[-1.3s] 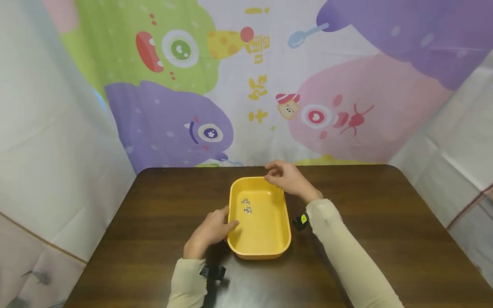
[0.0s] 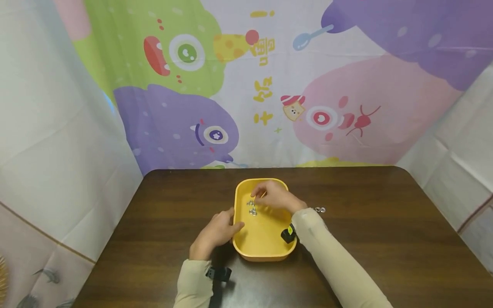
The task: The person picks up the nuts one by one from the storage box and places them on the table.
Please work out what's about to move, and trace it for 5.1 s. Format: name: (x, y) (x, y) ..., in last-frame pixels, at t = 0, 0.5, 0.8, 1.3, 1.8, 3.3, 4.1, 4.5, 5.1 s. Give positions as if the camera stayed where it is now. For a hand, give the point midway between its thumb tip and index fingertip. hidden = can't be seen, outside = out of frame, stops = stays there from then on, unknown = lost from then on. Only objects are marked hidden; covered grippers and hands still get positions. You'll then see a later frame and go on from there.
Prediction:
small silver hex nut: (255, 213) (255, 213) (254, 214) (254, 216) (254, 217) (274, 191) (301, 192) (312, 201) (325, 208)
right hand: (252, 198) (251, 209) (251, 211) (250, 213) (250, 215) (270, 190) (297, 190) (306, 198) (319, 204)

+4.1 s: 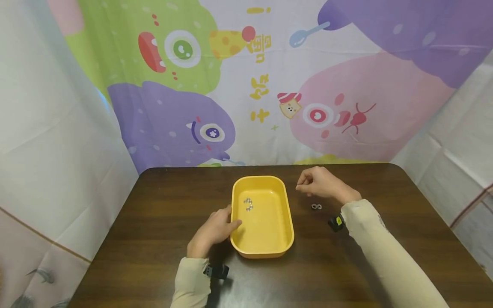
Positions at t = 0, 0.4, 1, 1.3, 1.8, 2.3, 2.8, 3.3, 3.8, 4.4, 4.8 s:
small silver hex nut: (297, 189) (308, 198) (321, 206) stops
right hand: (293, 188) (302, 195) (315, 201) (318, 204) (317, 205) (317, 205) (317, 199) (304, 183) (287, 176) (269, 171) (258, 172)

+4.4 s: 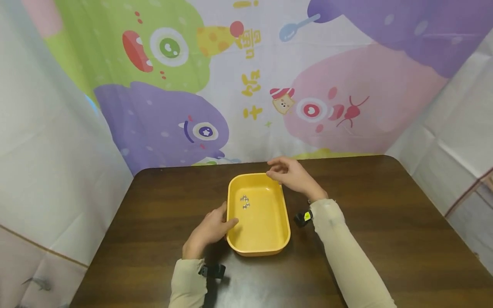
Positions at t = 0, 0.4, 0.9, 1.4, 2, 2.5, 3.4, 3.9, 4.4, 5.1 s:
small silver hex nut: (244, 207) (244, 207) (244, 207) (244, 207) (244, 207) (244, 207) (243, 198) (250, 190) (262, 186) (296, 184)
right hand: (264, 168) (253, 170) (244, 179) (238, 186) (242, 200) (242, 205) (241, 195) (247, 189) (258, 185) (291, 183)

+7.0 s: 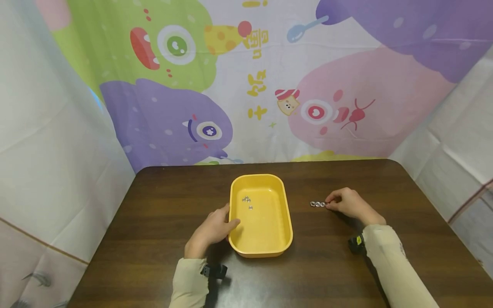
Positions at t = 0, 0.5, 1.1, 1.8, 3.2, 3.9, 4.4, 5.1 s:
right hand: (320, 202) (319, 191) (297, 173) (272, 174) (247, 191) (247, 201) stops

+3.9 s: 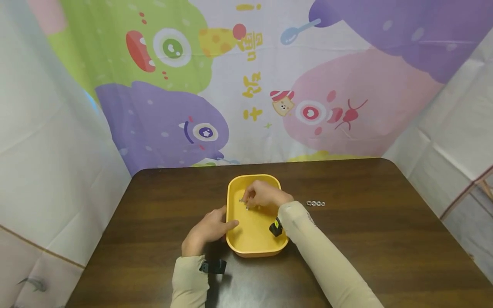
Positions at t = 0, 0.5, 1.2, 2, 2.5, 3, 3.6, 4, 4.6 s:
small silver hex nut: (247, 207) (248, 207) (248, 203) (252, 191) (267, 185) (283, 181) (298, 187) (307, 191) (323, 197)
left hand: (235, 215) (235, 216) (235, 217) (235, 218) (235, 218) (235, 217) (231, 211) (229, 216) (225, 218)
right hand: (244, 202) (244, 206) (245, 202) (249, 190) (263, 184) (278, 179) (292, 186) (301, 189) (316, 194)

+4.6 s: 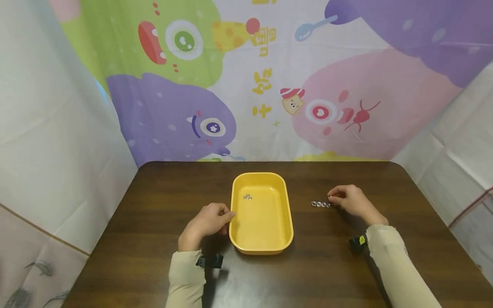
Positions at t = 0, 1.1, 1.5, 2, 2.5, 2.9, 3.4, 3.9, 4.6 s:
right hand: (322, 195) (326, 202) (324, 202) (326, 200) (314, 177) (293, 169) (262, 173) (248, 185) (247, 195)

